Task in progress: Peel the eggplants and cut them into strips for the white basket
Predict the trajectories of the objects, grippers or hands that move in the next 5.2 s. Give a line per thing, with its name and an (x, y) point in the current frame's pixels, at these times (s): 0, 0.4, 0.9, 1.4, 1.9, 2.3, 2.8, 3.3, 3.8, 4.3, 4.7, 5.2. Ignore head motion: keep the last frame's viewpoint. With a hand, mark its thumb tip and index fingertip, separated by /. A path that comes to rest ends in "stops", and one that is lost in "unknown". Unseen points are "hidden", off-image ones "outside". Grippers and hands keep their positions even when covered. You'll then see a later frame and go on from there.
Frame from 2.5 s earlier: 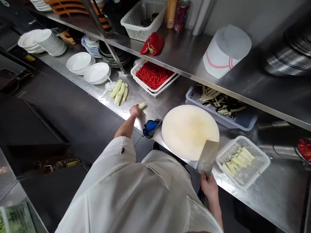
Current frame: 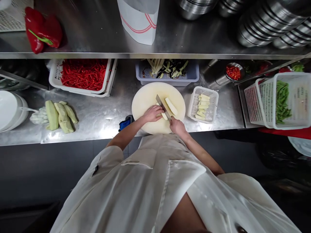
steel cleaver: (164, 109) (177, 107) (177, 110) (187, 108) (173, 126) (180, 129) (191, 118) (189, 117) (187, 116) (185, 115) (182, 113) (180, 117)
peeled eggplant: (165, 110) (170, 107) (171, 107) (174, 108) (173, 112) (180, 114) (186, 113) (190, 113) (184, 114) (184, 115) (184, 114) (181, 116)
left hand: (162, 118)/(164, 114) (169, 114)/(170, 112) (172, 113)/(173, 110) (169, 114)/(172, 107) (170, 115)/(177, 108) (175, 114)/(174, 104) (173, 109)/(174, 107) (177, 110)/(176, 105) (179, 114)/(178, 106) stops
right hand: (172, 122)/(172, 121) (185, 120)/(185, 120) (186, 120)/(185, 120) (186, 118)/(186, 122) (173, 127)/(175, 132) (183, 129)/(184, 131) (193, 128)/(196, 131) (192, 126)/(193, 129) (189, 125)/(188, 128) (187, 125)/(186, 127) (184, 125)/(184, 127) (180, 126)/(181, 128)

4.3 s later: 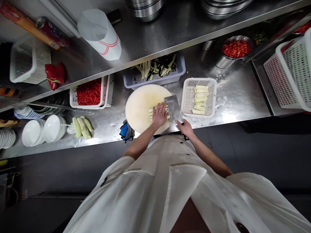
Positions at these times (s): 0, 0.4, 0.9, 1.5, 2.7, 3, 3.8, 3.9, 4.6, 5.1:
steel cleaver: (174, 111) (172, 110) (170, 114) (165, 113) (154, 118) (162, 115) (177, 113) (173, 105) (165, 108) (155, 106)
peeled eggplant: (159, 113) (159, 113) (159, 115) (159, 113) (161, 116) (155, 107) (159, 107) (160, 105) (156, 110) (155, 111)
left hand: (166, 112)/(166, 104) (166, 112)/(166, 103) (167, 112)/(166, 104) (161, 113)/(158, 104) (165, 124)/(162, 111) (163, 100)/(162, 89) (164, 110)/(160, 101) (164, 110)/(159, 100) (159, 114)/(154, 104) (157, 115)/(152, 106)
right hand: (177, 122)/(179, 123) (174, 122)/(176, 124) (170, 124)/(174, 125) (168, 123)/(172, 131) (160, 130)/(166, 136) (164, 122)/(169, 125) (182, 125)/(182, 125) (179, 119)/(180, 117) (175, 118)/(176, 115) (167, 114)/(168, 112)

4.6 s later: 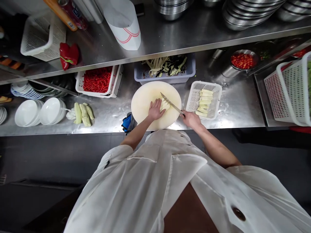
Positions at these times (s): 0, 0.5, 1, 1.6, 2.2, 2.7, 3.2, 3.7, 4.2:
steel cleaver: (172, 105) (163, 101) (165, 101) (157, 112) (179, 116) (173, 121) (213, 124) (236, 123) (221, 119)
peeled eggplant: (163, 105) (161, 106) (159, 109) (160, 108) (160, 107) (164, 106) (210, 104) (208, 106) (206, 107)
left hand: (164, 109)/(161, 100) (163, 111)/(159, 102) (144, 114)/(145, 112) (156, 117)/(156, 113) (145, 104)/(144, 101) (169, 106)/(163, 98) (214, 110)/(216, 103) unknown
right hand: (181, 115)/(181, 113) (173, 111)/(173, 109) (173, 113)/(174, 110) (165, 122)/(166, 120) (184, 126)/(187, 132) (174, 125)/(176, 128) (219, 131)/(214, 136) (231, 135)/(229, 138) (218, 128)/(216, 131)

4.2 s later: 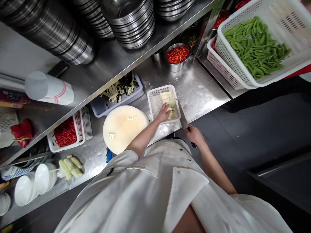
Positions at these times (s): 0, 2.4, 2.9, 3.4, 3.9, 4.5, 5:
steel cleaver: (183, 118) hidden hidden (127, 123) (124, 128) (132, 133) (132, 135)
bunch of peeled eggplants: (70, 166) (63, 171) (75, 163) (86, 156) (94, 152) stops
left hand: (170, 110)/(169, 104) (66, 167)/(62, 173) unknown

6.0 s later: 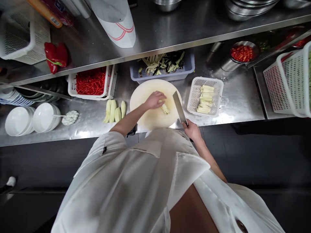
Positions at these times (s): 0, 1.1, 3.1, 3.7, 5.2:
steel cleaver: (180, 109) (157, 105) (159, 112) (167, 121) (173, 123)
peeled eggplant: (164, 107) (159, 111) stops
left hand: (164, 99)/(165, 96) (157, 111)/(159, 109) (154, 114)/(157, 111) (156, 117)/(157, 116) (160, 110)/(161, 107)
right hand: (183, 123)/(182, 122) (166, 118)/(166, 118) (171, 126)/(169, 126) (181, 137)/(182, 138) (181, 138)/(184, 140)

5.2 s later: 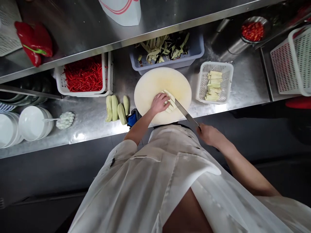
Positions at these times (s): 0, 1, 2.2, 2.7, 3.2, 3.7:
steel cleaver: (186, 115) (189, 114) (195, 105) (193, 101) (191, 99) (189, 100)
peeled eggplant: (169, 102) (174, 99) (177, 100) (177, 99) (173, 101) (172, 101)
left hand: (169, 103)/(170, 100) (181, 102)/(180, 93) (179, 98)/(177, 97) (179, 97)/(179, 95) (183, 99)/(181, 90) (182, 99)/(180, 90)
right hand: (197, 130)/(199, 132) (193, 115)/(196, 118) (200, 113)/(202, 119) (197, 111)/(200, 116) (194, 109)/(195, 114) (191, 108)/(192, 112)

